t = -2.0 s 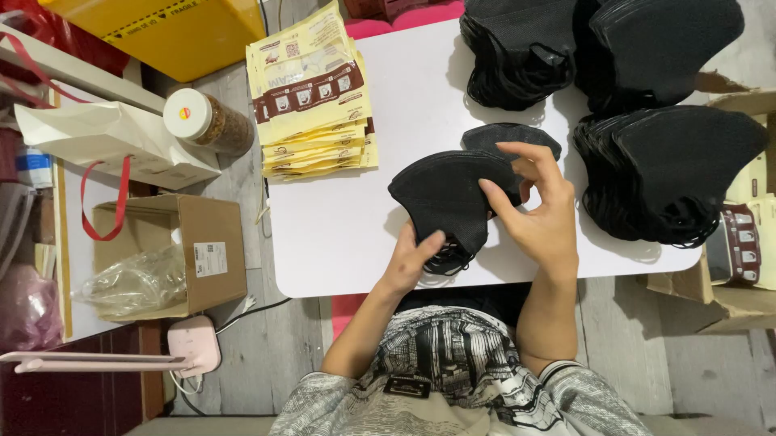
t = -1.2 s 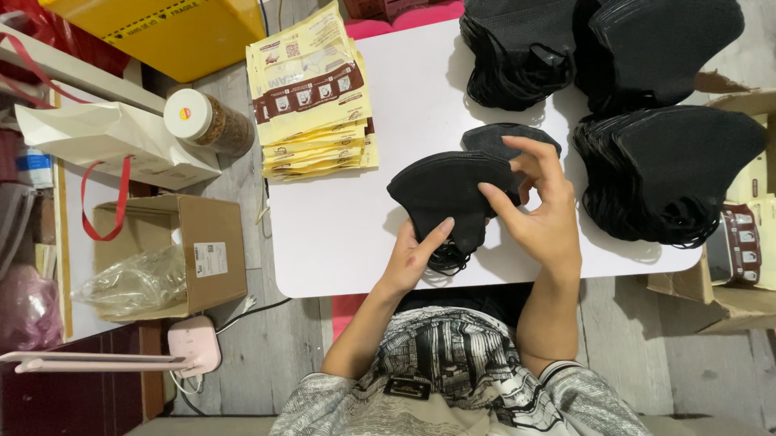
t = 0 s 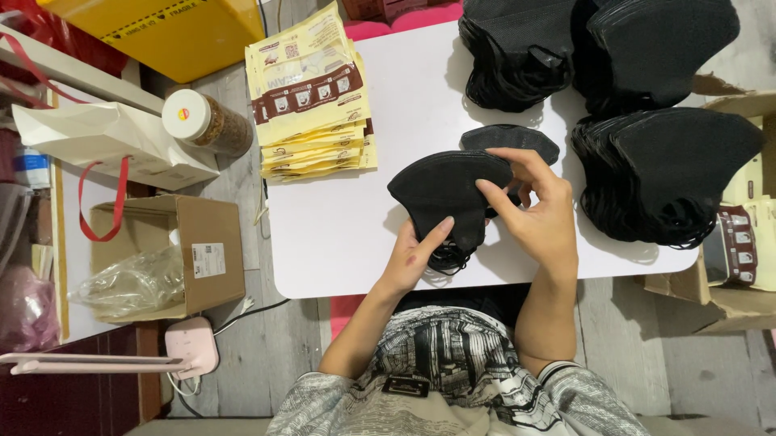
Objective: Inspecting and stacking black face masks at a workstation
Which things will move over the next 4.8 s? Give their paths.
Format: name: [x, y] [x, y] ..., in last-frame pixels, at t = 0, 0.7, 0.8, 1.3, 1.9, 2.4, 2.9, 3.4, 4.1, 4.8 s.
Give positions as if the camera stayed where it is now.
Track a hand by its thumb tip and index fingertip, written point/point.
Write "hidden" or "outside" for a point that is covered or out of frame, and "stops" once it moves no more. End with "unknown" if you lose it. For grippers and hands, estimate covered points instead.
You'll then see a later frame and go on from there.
stack of black face masks: [447, 200] [440, 194] [438, 193] stops
left hand: [465, 222]/[470, 205] [453, 210]/[456, 198] [444, 207]/[447, 195] [446, 205]/[449, 194] [444, 209]/[446, 194] [449, 209]/[451, 196] [452, 208]/[456, 195] [451, 209]/[453, 193] [442, 208]/[445, 194] [441, 208]/[442, 194]
right hand: [482, 182]/[491, 151] [495, 171]/[499, 145] [507, 164]/[497, 145] [508, 160]/[511, 144] [515, 170]/[527, 141] [507, 174]/[525, 142] [501, 176]/[526, 143] [500, 182]/[527, 142] stops

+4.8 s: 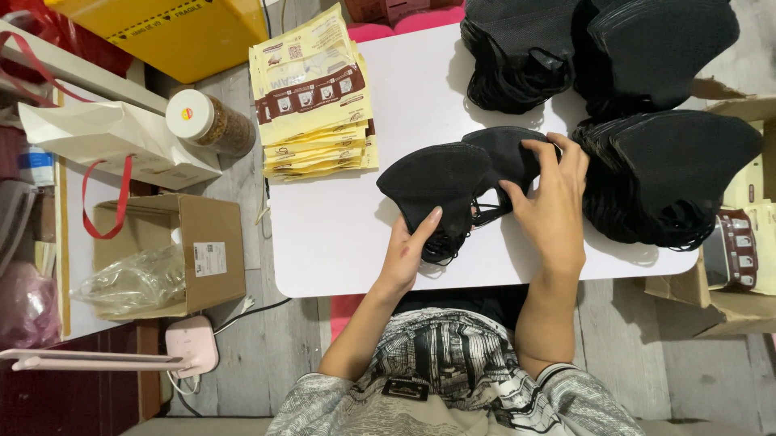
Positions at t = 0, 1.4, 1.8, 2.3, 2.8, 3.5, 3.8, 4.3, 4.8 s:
black face mask: [507, 157] [506, 157] [508, 155] [516, 153] [545, 146] [545, 202] [508, 248] [477, 274] [433, 233]
right hand: [503, 186]/[525, 147] [512, 179]/[526, 176] [512, 165]/[517, 146] [534, 156]/[558, 128] [567, 156]/[591, 157] [596, 189]/[597, 190] [541, 226]/[541, 228] [495, 258]/[498, 251] [471, 222]/[475, 213]

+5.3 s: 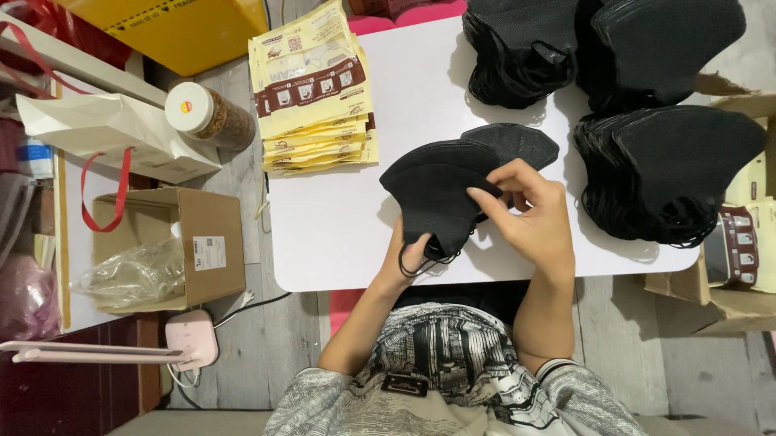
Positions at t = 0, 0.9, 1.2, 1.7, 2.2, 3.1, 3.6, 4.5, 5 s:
stack of black face masks: [439, 182] [444, 195] [451, 199] [452, 198] [450, 200] [456, 202] [454, 202] [438, 196] [435, 194]
left hand: [442, 228]/[430, 206] [450, 223]/[442, 212] [456, 224]/[450, 210] [411, 216]/[446, 201] [458, 217]/[462, 207] [472, 233]/[470, 215] [467, 225]/[465, 207] [450, 212]/[444, 200] [448, 209]/[441, 199]
right hand: [478, 191]/[490, 186] [477, 170]/[510, 144] [485, 174]/[511, 130] [484, 172]/[509, 133] [485, 176]/[505, 140] [482, 188]/[496, 162] [487, 194]/[502, 159] [501, 173]/[513, 138] [505, 172]/[522, 141]

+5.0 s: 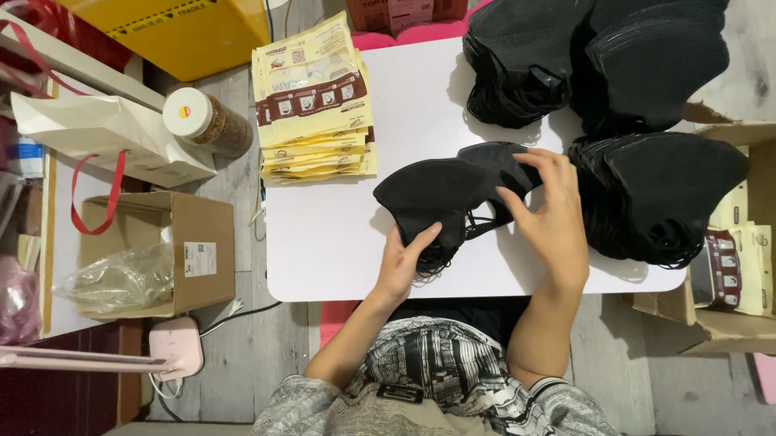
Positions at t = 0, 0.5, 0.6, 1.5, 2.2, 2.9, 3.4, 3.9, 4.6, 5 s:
right hand: [499, 188]/[516, 159] [500, 193]/[517, 159] [501, 194]/[519, 157] [501, 193]/[527, 150] [500, 194]/[524, 148] [500, 194]/[522, 150] [503, 198]/[513, 160] [505, 193]/[518, 151] [513, 173]/[515, 155] [530, 167]/[536, 163]

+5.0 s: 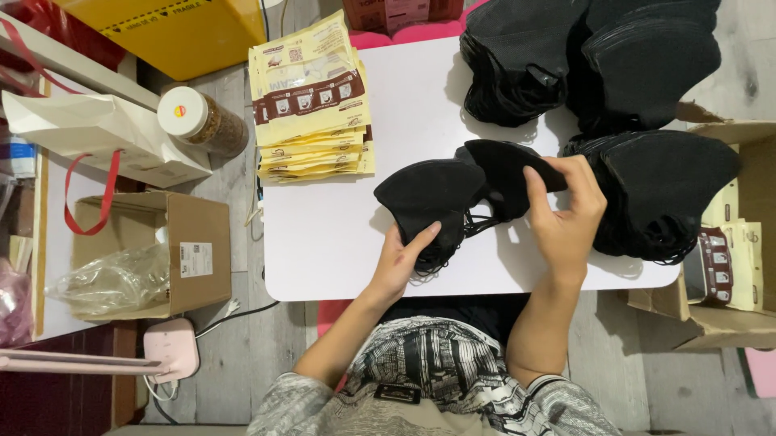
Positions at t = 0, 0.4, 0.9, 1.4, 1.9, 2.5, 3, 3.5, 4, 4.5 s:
stack of black face masks: [429, 206] [422, 192] [423, 153] [440, 165] [446, 180] [452, 189] [449, 197] [449, 216] [439, 215] [429, 199]
black face mask: [512, 172] [566, 186] [502, 237] [436, 204] [442, 188] [452, 192] hidden hidden hidden hidden
left hand: [444, 223]/[439, 210] [428, 214]/[434, 197] [430, 178]/[435, 167] [445, 205]/[447, 191] [441, 217]/[439, 200] [447, 227]/[448, 208] [426, 222]/[440, 212] [422, 224]/[437, 186] [422, 202]/[458, 170] [409, 175]/[429, 142]
right hand: [531, 165]/[537, 162] [615, 189]/[619, 191] [552, 225]/[545, 216] [476, 191]/[478, 185] [482, 168]/[503, 183] [485, 180]/[517, 154] [484, 199]/[506, 163] [485, 218]/[508, 176] [474, 209]/[491, 169] [468, 207]/[489, 162]

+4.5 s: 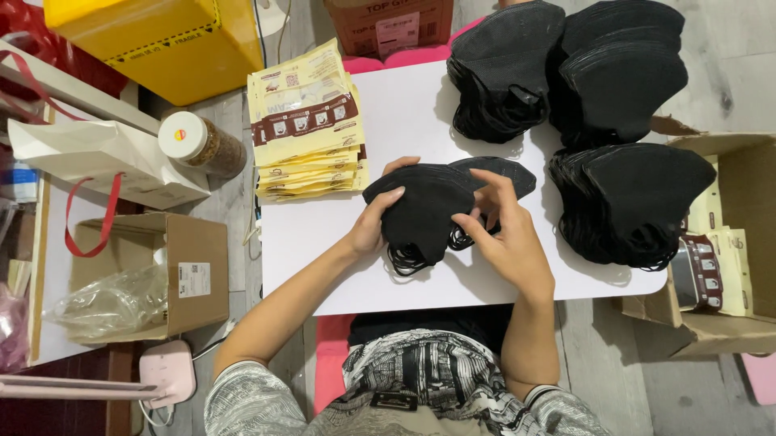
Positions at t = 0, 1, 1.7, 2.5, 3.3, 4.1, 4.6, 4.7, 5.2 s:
stack of black face masks: [421, 211] [427, 246] [404, 242] [404, 237] [421, 244] [432, 242] [436, 234] [436, 231] [422, 217]
left hand: [400, 188]/[419, 157] [411, 274]/[405, 219] [420, 258]/[405, 230] [406, 251]/[400, 236] [426, 255]/[419, 236] [436, 262]/[440, 237] [440, 251]/[443, 228] [443, 251]/[446, 229] [433, 224]/[429, 220]
right hand: [458, 217]/[476, 174] [435, 249]/[447, 227] [397, 267]/[413, 195] [406, 251]/[425, 186] [416, 256]/[418, 230] [458, 230]/[475, 223] [458, 222]/[472, 211] [460, 216]/[473, 207] [473, 197]/[483, 175]

